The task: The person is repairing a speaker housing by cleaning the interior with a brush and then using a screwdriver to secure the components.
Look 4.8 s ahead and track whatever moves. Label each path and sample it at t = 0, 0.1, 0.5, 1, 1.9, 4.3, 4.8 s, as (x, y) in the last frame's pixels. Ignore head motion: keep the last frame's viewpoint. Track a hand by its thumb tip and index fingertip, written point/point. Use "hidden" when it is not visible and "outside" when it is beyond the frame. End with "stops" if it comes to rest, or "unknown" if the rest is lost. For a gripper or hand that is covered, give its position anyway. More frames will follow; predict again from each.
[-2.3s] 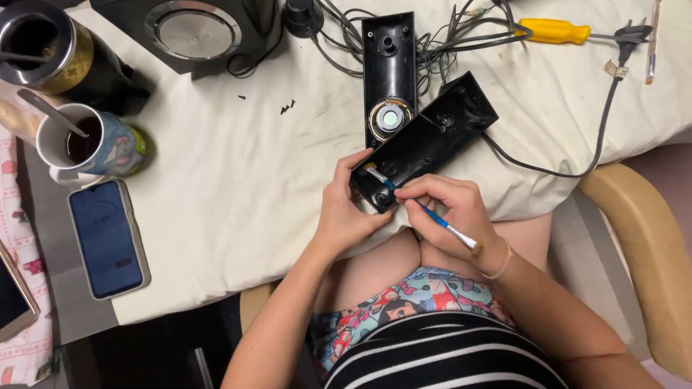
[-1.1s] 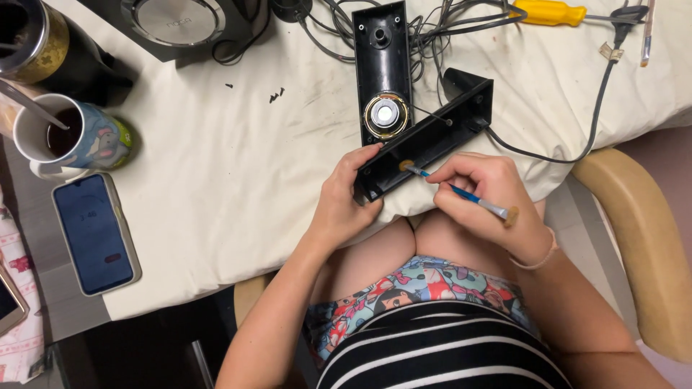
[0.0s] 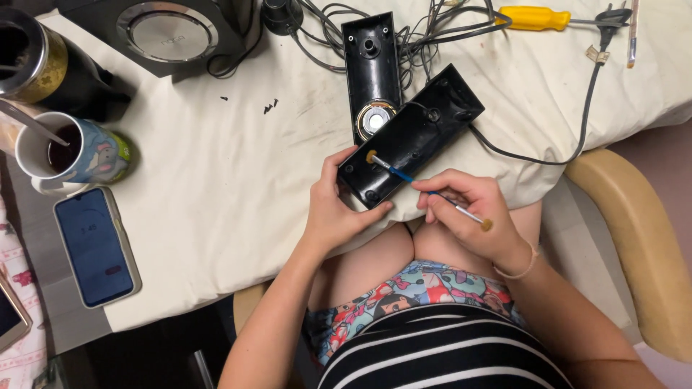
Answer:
blue double-ended brush: (428, 190) (437, 179) (404, 207) (475, 165) (510, 150) (534, 83) (534, 83)
left hand: (390, 206)/(353, 146) (390, 206)/(353, 147) (387, 206)/(343, 139) (371, 206)/(363, 150) (368, 203)/(370, 156) (436, 302)/(441, 275) (539, 286)/(489, 272)
right hand: (433, 199)/(416, 186) (440, 185)/(425, 171) (409, 209)/(389, 207) (478, 164)/(460, 159) (518, 144)/(498, 140) (554, 307)/(467, 302) (616, 318)/(546, 334)

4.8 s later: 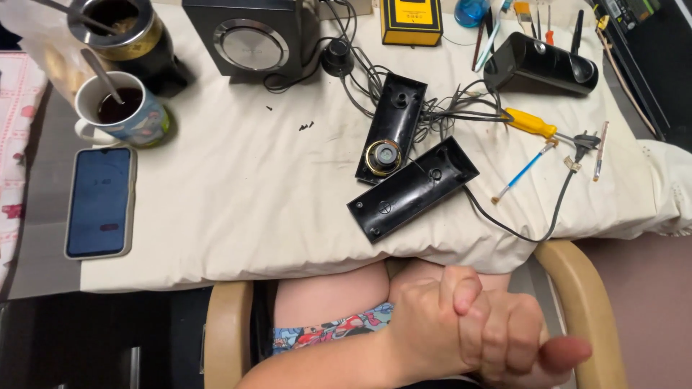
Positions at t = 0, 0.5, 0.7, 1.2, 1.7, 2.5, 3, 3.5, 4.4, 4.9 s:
clear pink-handled small brush: (601, 150) (601, 150) (605, 146) (516, 235) (409, 230) (398, 232) (394, 218) (398, 225) (400, 251) (480, 235)
left hand: (512, 324)/(471, 304) (427, 233)/(419, 173) (390, 247)/(359, 185) (379, 235)/(365, 185) (380, 236)/(367, 184) (378, 239)/(362, 191) (379, 241)/(362, 192) (379, 240)/(362, 193) (380, 238)/(362, 193) (376, 239)/(364, 177)
right hand: (573, 345)/(513, 364) (683, 176)/(647, 183) (597, 165)/(600, 170) (507, 227)/(495, 213) (403, 231)/(406, 230) (391, 232)/(392, 232) (389, 217)/(389, 215) (394, 225)/(393, 214) (391, 250)/(384, 249) (456, 230)/(455, 225)

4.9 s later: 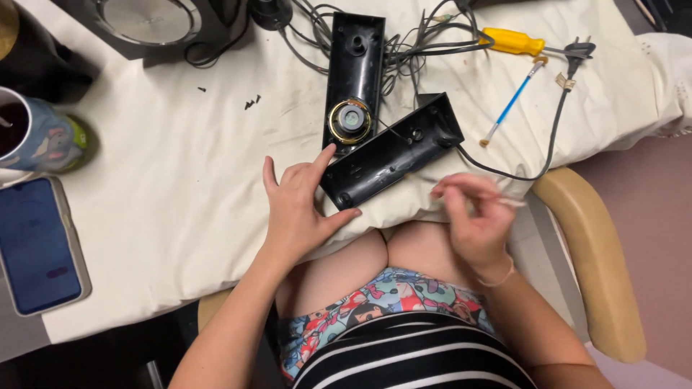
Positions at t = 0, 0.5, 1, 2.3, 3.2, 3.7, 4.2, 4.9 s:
black speaker housing shell with base: (393, 152) (391, 151) (390, 151) (391, 150) (391, 154) (394, 154) (386, 123) (436, 78)
blue double-ended brush: (512, 102) (512, 102) (512, 102) (512, 102) (512, 102) (577, 125) (502, 119) (479, 156)
clear pink-handled small brush: (470, 191) (506, 158) (498, 162) (481, 139) (569, 68) (563, 71) stops
left hand: (358, 214)/(330, 148) (356, 212)/(334, 150) (355, 211)/(334, 151) (358, 211)/(336, 151) (359, 212)/(335, 151) (361, 212)/(337, 154) (377, 172)/(329, 92) (429, 84)/(461, 42)
right hand: (443, 189)/(441, 184) (488, 154)/(487, 151) (474, 152)/(472, 150) (464, 134)/(459, 132) (511, 115)/(497, 101) (574, 121)/(584, 115) (512, 113)/(519, 114) (477, 151)/(460, 153)

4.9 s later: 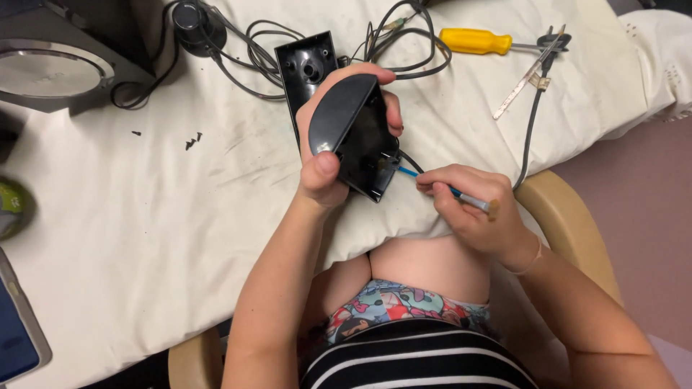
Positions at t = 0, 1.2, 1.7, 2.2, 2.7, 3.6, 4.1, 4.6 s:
black speaker housing shell with base: (357, 138) (309, 108) (314, 112) (313, 112) (318, 106) (323, 107) (320, 107) (311, 103)
blue double-ended brush: (441, 186) (418, 174) (429, 199) (424, 177) (419, 189) (424, 205) (421, 197) (449, 195)
left hand: (338, 161)/(390, 83) (208, 55)/(321, 64) (205, 54)/(313, 55) (213, 53)/(323, 56) (216, 52)/(328, 37) (235, 57)/(345, 33) (231, 54)/(341, 31) (213, 47)/(323, 23)
right hand: (437, 184)/(420, 185) (418, 173)/(403, 183) (428, 191)/(417, 203) (425, 179)/(411, 191) (418, 187)/(404, 196) (427, 194)/(414, 203) (424, 192)/(407, 198) (451, 191)/(426, 195)

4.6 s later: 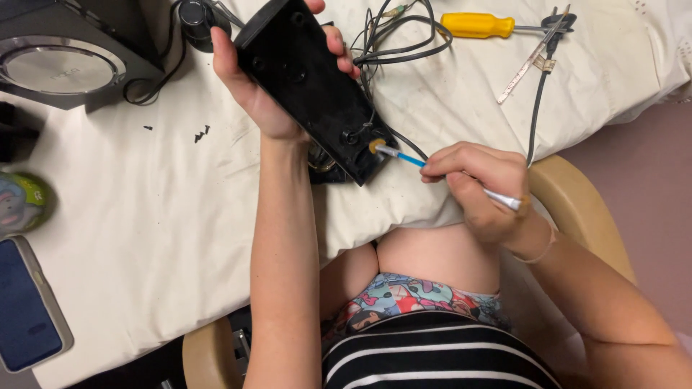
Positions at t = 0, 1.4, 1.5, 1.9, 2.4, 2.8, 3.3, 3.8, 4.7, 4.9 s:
black speaker housing shell with base: (314, 92) (375, 174) (377, 178) (369, 171) (365, 175) (365, 175) (365, 175) (373, 170) (362, 181) (360, 183)
blue double-ended brush: (449, 175) (456, 197) (440, 222) (616, 280) (507, 133) (471, 98) (529, 66) (479, 100) (475, 136) (475, 136)
left hand: (217, 37)/(321, 11) (365, 248)/(320, 194) (365, 247)/(324, 195) (361, 249)/(312, 196) (163, 265)/(190, 259) (99, 307)/(130, 260) (375, 257)/(283, 187) (357, 232)/(314, 189) (356, 246)/(308, 204) (349, 243)/(314, 207)
right hand: (451, 171)/(427, 177) (438, 194)/(421, 191) (429, 211)/(410, 212) (630, 264)/(624, 280) (498, 132)/(521, 87) (484, 110)/(509, 47) (524, 65)/(524, 64) (451, 90)/(446, 98) (461, 95)/(488, 77) (422, 160)/(429, 119)

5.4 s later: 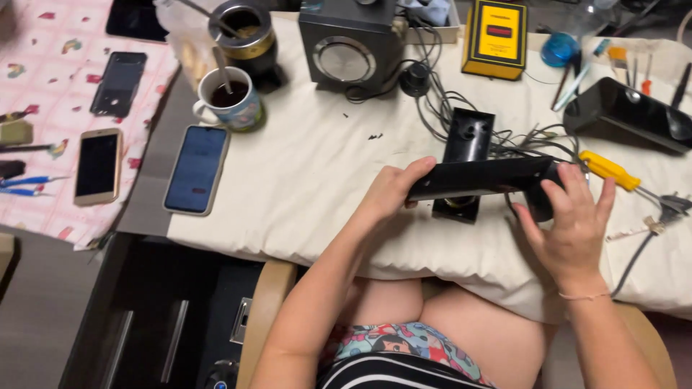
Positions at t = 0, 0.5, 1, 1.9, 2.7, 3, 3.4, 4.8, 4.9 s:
black speaker housing shell with base: (487, 179) (527, 126) (574, 120) (562, 142) (559, 130) (563, 115) (576, 110) (598, 103) (596, 107)
black speaker panel with driver: (466, 149) (466, 149) (475, 161) (477, 144) (474, 159) (475, 146) (468, 139) stops
left hand: (433, 160)/(412, 200) (417, 115)/(434, 135) (464, 156)/(457, 166) (450, 141)/(455, 154) (471, 151)/(452, 123) (514, 165)/(527, 148) (518, 169)/(522, 160) (507, 167)/(511, 158) (506, 165)/(508, 158)
right hand: (519, 204)/(546, 186) (524, 193)/(579, 176) (568, 175)/(598, 190) (594, 203)/(603, 209) (572, 184)/(596, 193) (558, 181)/(588, 188) (557, 182)/(589, 191) (523, 162)/(541, 154) (528, 163)/(540, 146)

